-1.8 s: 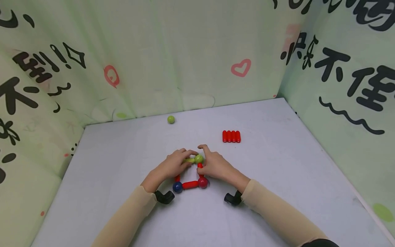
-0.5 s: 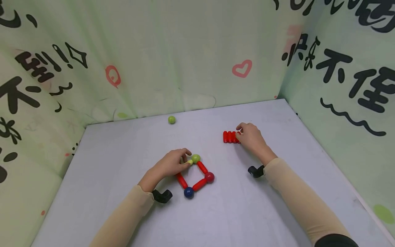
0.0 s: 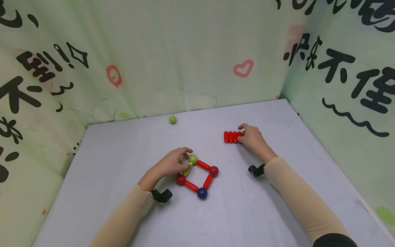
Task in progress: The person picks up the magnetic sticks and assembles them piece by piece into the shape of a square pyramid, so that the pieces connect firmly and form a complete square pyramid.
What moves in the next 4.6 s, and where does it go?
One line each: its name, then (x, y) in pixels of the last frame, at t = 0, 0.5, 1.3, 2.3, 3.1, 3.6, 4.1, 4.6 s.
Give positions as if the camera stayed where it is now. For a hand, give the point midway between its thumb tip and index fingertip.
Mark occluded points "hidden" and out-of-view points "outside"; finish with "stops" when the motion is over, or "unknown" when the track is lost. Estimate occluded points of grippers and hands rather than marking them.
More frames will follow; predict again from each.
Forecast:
red magnetic stick: (239, 137) (241, 138) (233, 136) (212, 151) (211, 152) (210, 153) (202, 153) (197, 154)
left hand: (197, 159) (198, 160) (196, 160) (196, 159) (202, 155) (210, 158) (204, 159) (203, 158)
right hand: (244, 134) (246, 137) (235, 137) (217, 150) (218, 142) (239, 132) (238, 134) (242, 138)

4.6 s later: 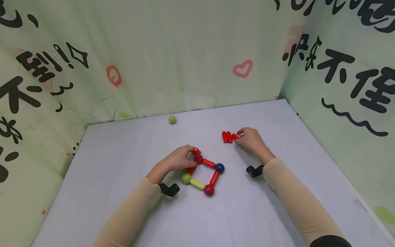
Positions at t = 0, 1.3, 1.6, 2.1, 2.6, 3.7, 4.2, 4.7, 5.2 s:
square frame of magnetic sticks and balls: (203, 174) (203, 171) (203, 170) (204, 169) (204, 167) (207, 171) (204, 169) (201, 166) (201, 167)
red magnetic stick: (197, 154) (191, 153) (190, 153) (190, 153) (187, 153) (190, 162) (187, 164) (185, 169) (186, 170)
red magnetic stick: (236, 138) (216, 148) (215, 152) (214, 149) (211, 147) (207, 148) (200, 147) (190, 147) (189, 148)
red magnetic stick: (230, 137) (230, 137) (230, 137) (229, 137) (229, 137) (232, 142) (230, 141) (218, 147) (212, 152)
left hand: (203, 158) (198, 158) (198, 158) (198, 157) (195, 158) (206, 153) (203, 154) (196, 154) (195, 155)
right hand: (242, 138) (221, 149) (220, 153) (229, 140) (235, 135) (240, 145) (234, 143) (224, 147) (219, 151)

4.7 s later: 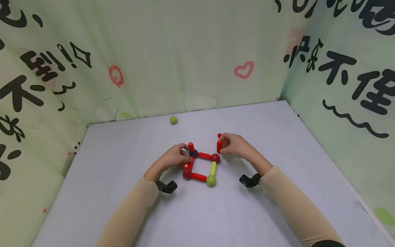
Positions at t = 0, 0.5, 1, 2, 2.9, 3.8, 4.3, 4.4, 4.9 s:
red magnetic stick: (186, 169) (187, 170) (187, 170) (187, 170) (188, 169) (190, 169) (194, 164) stops
red magnetic stick: (219, 147) (214, 152) (214, 151) (211, 148) (208, 144) stops
red magnetic stick: (220, 136) (220, 136) (221, 137) (223, 142) (210, 160) (211, 166) (207, 163) stops
left hand: (197, 155) (196, 156) (197, 152) (195, 152) (193, 151) (195, 169) (199, 165) stops
right hand: (225, 147) (220, 151) (227, 139) (228, 143) (217, 159) (218, 166) (214, 164) stops

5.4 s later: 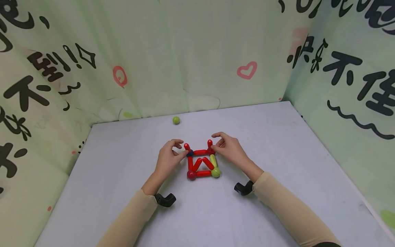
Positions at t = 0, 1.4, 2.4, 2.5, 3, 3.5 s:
red magnetic stick: (188, 148) (194, 154) (195, 154) (195, 154) (195, 154) hidden
red magnetic stick: (210, 145) (206, 153) (206, 153) (206, 153) (206, 153) hidden
green magnetic ball: (177, 120) (177, 120) (178, 122) (178, 125) (191, 136) (202, 154)
left hand: (191, 147) (198, 153) (184, 122) (184, 124) (198, 135) (208, 154)
right hand: (217, 142) (212, 152) (210, 156) stops

